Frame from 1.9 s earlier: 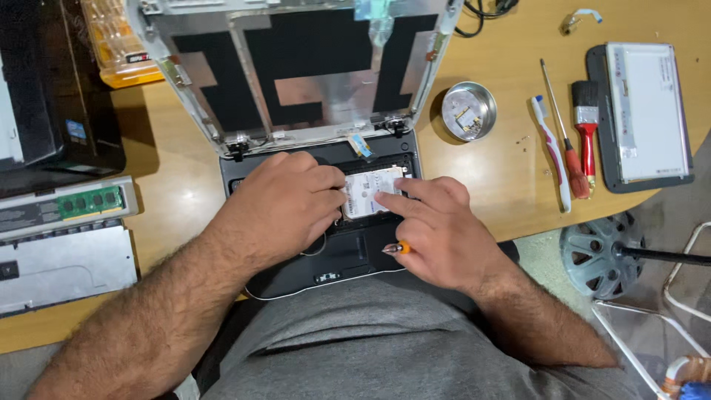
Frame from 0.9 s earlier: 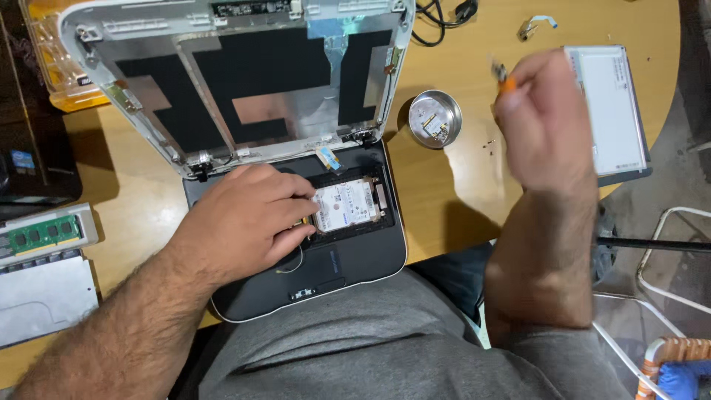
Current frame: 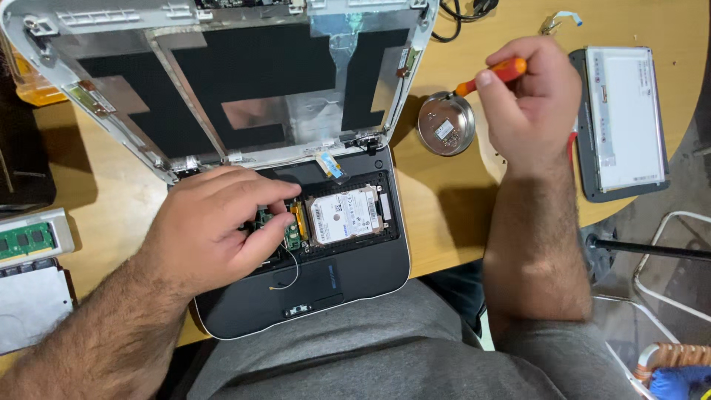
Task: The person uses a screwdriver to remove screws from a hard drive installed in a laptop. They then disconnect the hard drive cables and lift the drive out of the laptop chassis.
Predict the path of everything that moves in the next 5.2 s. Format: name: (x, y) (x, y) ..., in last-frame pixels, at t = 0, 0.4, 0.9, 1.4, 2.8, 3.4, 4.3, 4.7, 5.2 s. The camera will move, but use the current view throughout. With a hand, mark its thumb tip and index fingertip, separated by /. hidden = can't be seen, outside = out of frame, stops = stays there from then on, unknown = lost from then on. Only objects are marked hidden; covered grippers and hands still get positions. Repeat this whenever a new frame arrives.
orange and red screwdriver: (484, 79) (471, 84) (484, 79) (416, 168) (358, 191) (359, 211) (336, 220) (328, 196) (306, 197)
left hand: (287, 211)/(295, 193) (291, 214)/(297, 201) (292, 219)/(302, 205) (297, 232)/(300, 193) (284, 211)/(287, 210) (292, 213)/(288, 220) (295, 216)/(289, 218) (266, 207)/(272, 189) (255, 204)/(245, 201)
right hand: (486, 71)/(494, 62) (462, 81)/(470, 74) (483, 71)/(489, 63) (451, 165)/(459, 141) (385, 195)/(393, 169) (373, 222)/(378, 197) (354, 234)/(362, 214) (342, 207)/(339, 176) (312, 202)/(308, 182)

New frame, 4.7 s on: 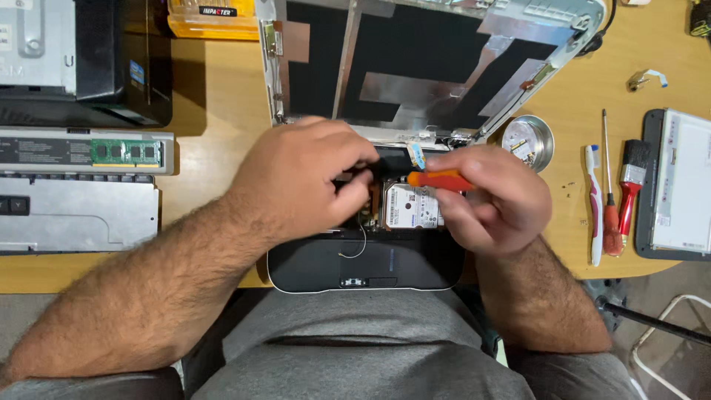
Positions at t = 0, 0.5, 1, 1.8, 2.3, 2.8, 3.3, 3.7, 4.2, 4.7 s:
orange and red screwdriver: (438, 180) (408, 177) (402, 178) (397, 179) (398, 175) (392, 182) (397, 175) (394, 180) (391, 173) (390, 181)
left hand: (364, 178)/(372, 163) (339, 176)/(329, 171) stops
right hand: (443, 194)/(464, 163) (409, 184)/(420, 163) (405, 183)/(411, 164) (398, 187)/(417, 177) (404, 187)/(421, 171) (393, 191)/(407, 182) (394, 187)/(430, 175) (391, 198)/(419, 179) (411, 180)/(407, 163) (384, 194)/(406, 179)

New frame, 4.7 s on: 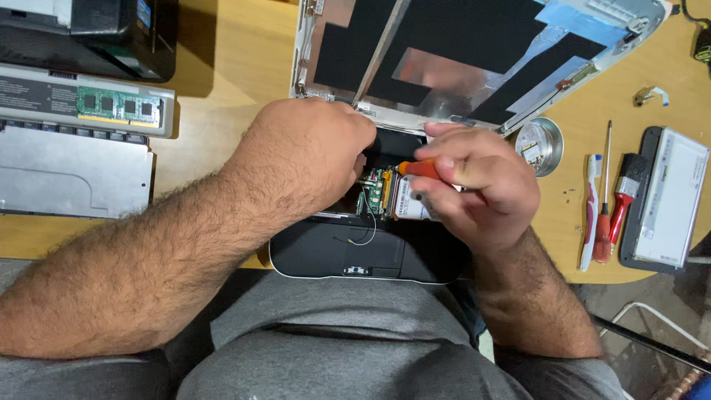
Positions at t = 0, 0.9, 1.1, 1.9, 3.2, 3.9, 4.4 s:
orange and red screwdriver: (421, 168) (419, 164) (419, 161) (429, 157) (625, 166) (600, 122) (590, 117)
left hand: (352, 155)/(344, 148) (353, 157)/(342, 149) (353, 157)/(342, 147) (354, 161)/(345, 152) (363, 172)/(354, 168) (363, 173)/(367, 157) (364, 175)/(364, 158)
right hand: (411, 180)/(441, 167) (413, 173)/(442, 166) (404, 168)/(442, 167) (414, 166)/(452, 151) (642, 181)/(702, 169) (598, 118)/(641, 105) (585, 113)/(624, 99)

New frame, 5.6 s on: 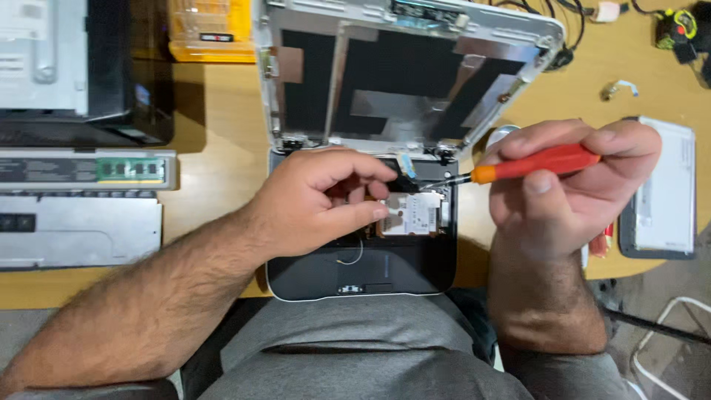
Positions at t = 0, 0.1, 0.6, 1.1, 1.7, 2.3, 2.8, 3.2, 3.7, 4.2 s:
orange and red screwdriver: (517, 168) (495, 165) (455, 167) (457, 170) (452, 173) (453, 173) (451, 182) (452, 193) (443, 199) (444, 212)
left hand: (386, 208)/(394, 178) (382, 207)/(392, 172) (386, 204)/(390, 187) (379, 191)/(379, 184) (376, 185)/(380, 172) (376, 185)/(379, 172) (375, 185)/(381, 175) (376, 185)/(381, 181) (377, 189)/(381, 187) (358, 185)/(375, 171)
right hand: (539, 173)/(597, 146) (516, 167)/(569, 139) (473, 168)/(511, 143) (474, 173)/(519, 150) (466, 179)/(509, 163) (467, 182)/(511, 165) (465, 189)/(511, 180) (455, 201)/(505, 197) (446, 215)/(491, 205) (452, 221)/(496, 216)

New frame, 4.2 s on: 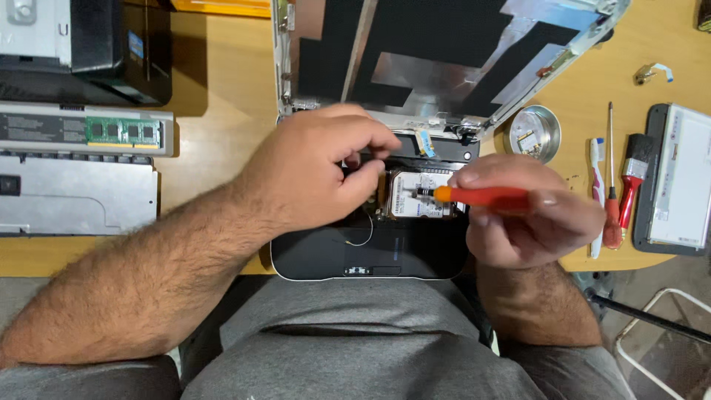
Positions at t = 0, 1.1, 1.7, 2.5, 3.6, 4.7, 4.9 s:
orange and red screwdriver: (475, 197) (448, 203) (472, 202) (422, 216) (401, 217) stops
left hand: (377, 161)/(397, 146) (331, 208)/(335, 212) (334, 213)/(324, 215) (332, 219)/(332, 210) (323, 199)/(335, 208) (331, 205)/(335, 209) (331, 206)/(335, 207)
right hand: (483, 207)/(540, 204) (451, 212)/(480, 197) (469, 219)/(517, 200) (417, 230)/(436, 216) (399, 231)/(411, 217) (395, 248)/(414, 235) (418, 233)/(414, 232)

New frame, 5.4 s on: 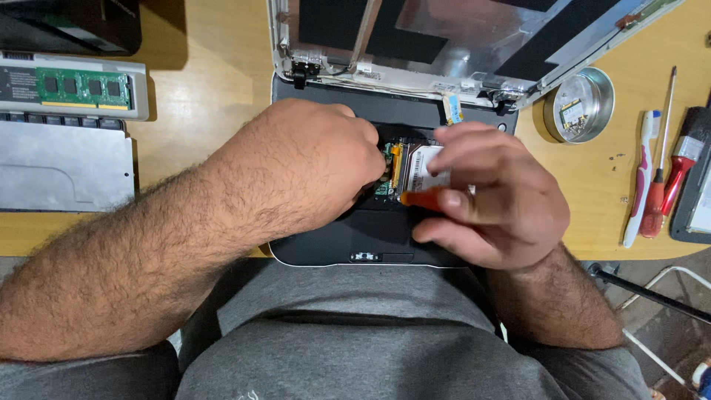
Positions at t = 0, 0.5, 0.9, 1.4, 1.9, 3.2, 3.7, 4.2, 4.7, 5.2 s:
orange and red screwdriver: (424, 199) (418, 217) (425, 203) (423, 211) (423, 206) (415, 213) (421, 214) outside (662, 65) (684, 63)
left hand: (345, 183)/(347, 181) (334, 174)/(343, 186) (342, 183)/(347, 182) (338, 184)/(347, 186) (348, 187)/(348, 183) (340, 178)/(345, 183) (351, 185)/(347, 185) (380, 190)/(363, 186) (377, 197)/(371, 187) (386, 200)/(381, 187)
right hand: (417, 236)/(450, 208) (419, 246)/(430, 234) (413, 233)/(457, 215) (415, 234)/(439, 224) (438, 227)/(455, 221) (408, 223)/(436, 224) (407, 225)/(433, 224) outside (656, 62)/(705, 34) (682, 60)/outside

